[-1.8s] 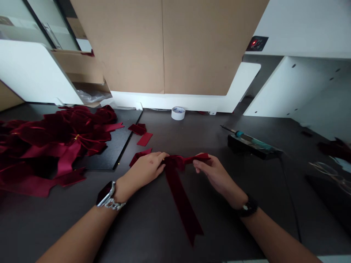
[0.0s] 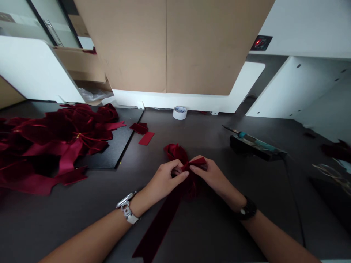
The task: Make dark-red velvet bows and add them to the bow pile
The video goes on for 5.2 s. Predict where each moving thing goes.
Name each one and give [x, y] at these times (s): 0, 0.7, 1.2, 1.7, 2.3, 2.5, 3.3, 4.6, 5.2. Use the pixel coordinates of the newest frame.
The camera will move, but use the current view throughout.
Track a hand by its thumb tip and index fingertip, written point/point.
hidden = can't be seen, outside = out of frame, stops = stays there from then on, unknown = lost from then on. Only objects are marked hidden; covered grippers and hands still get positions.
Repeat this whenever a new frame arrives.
left hand: [188, 173]/[184, 174] [184, 172]/[183, 176] [184, 168]/[180, 173] [184, 167]/[180, 173] [183, 167]/[178, 172] [187, 166]/[180, 171] [188, 168]/[181, 170] [182, 164]/[177, 163] [188, 170]/[188, 160]
right hand: [190, 166]/[190, 166] [188, 168]/[189, 167] [189, 167]/[191, 166] [190, 169]/[192, 166] [189, 168]/[195, 167] [191, 168]/[197, 166] [189, 169]/[195, 169] [187, 170]/[195, 172] [189, 165]/[195, 167]

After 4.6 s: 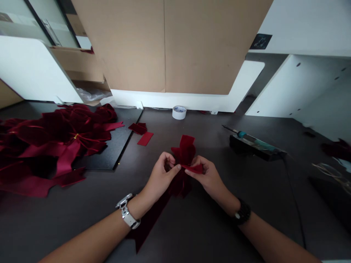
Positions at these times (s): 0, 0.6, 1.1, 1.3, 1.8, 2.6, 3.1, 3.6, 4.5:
left hand: [181, 165]/[176, 163] [188, 171]/[188, 161] [187, 168]/[182, 165] [186, 166]/[183, 164] [186, 167]/[182, 167] [187, 166]/[180, 169] [186, 165]/[180, 168] [189, 170]/[183, 173] [187, 168]/[183, 168]
right hand: [186, 170]/[194, 172] [188, 165]/[194, 168] [185, 169]/[191, 172] [185, 169]/[189, 170] [187, 167]/[190, 169] [188, 163]/[189, 168] [189, 163]/[188, 165] [190, 166]/[192, 168] [191, 166]/[193, 168]

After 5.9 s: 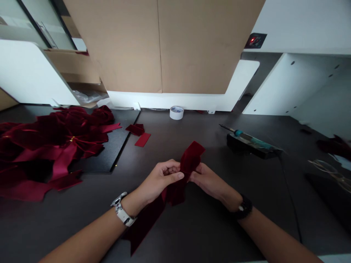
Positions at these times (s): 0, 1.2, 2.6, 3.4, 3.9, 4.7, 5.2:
dark-red velvet bow: [185, 171] [185, 171] [185, 173] [186, 173] [183, 170] [173, 172] [179, 170]
left hand: [186, 175]/[186, 173] [183, 173]/[185, 170] [183, 173]/[181, 172] [184, 174]/[178, 177] [177, 170]/[180, 172] [161, 150]/[165, 171] [179, 165]/[176, 169]
right hand: [183, 176]/[179, 172] [187, 172]/[180, 164] [187, 172]/[180, 164] [187, 173]/[180, 173] [187, 171]/[179, 172] [180, 174]/[183, 181] [184, 170]/[187, 174]

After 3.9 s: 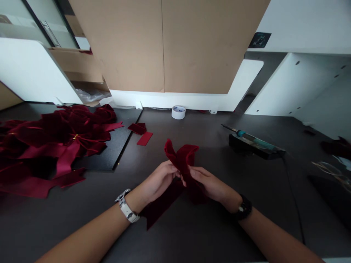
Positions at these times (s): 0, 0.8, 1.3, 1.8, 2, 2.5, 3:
dark-red velvet bow: [185, 169] [175, 171] [181, 169] [182, 165] [181, 159] [184, 174] [184, 174]
left hand: [179, 169]/[182, 171] [164, 149]/[168, 170] [181, 165]/[178, 168] [179, 166]/[175, 152] [170, 166]/[171, 150] [185, 171]/[185, 165] [185, 171]/[186, 166]
right hand: [190, 170]/[181, 171] [182, 174]/[185, 180] [186, 169]/[189, 174] [190, 165]/[193, 168] [194, 159]/[197, 164] [186, 170]/[189, 172] [187, 171]/[192, 173]

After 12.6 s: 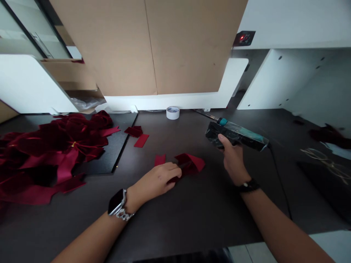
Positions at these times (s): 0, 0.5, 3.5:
dark-red velvet bow: [182, 166] [188, 170] [74, 143]
teal soldering iron on black stand: [236, 134] [234, 134] [254, 139]
left hand: [174, 179]/[180, 181] [181, 178]/[182, 180] [80, 140]/[74, 143]
right hand: [219, 134]/[223, 129] [218, 134]/[223, 129] [218, 137]/[225, 144]

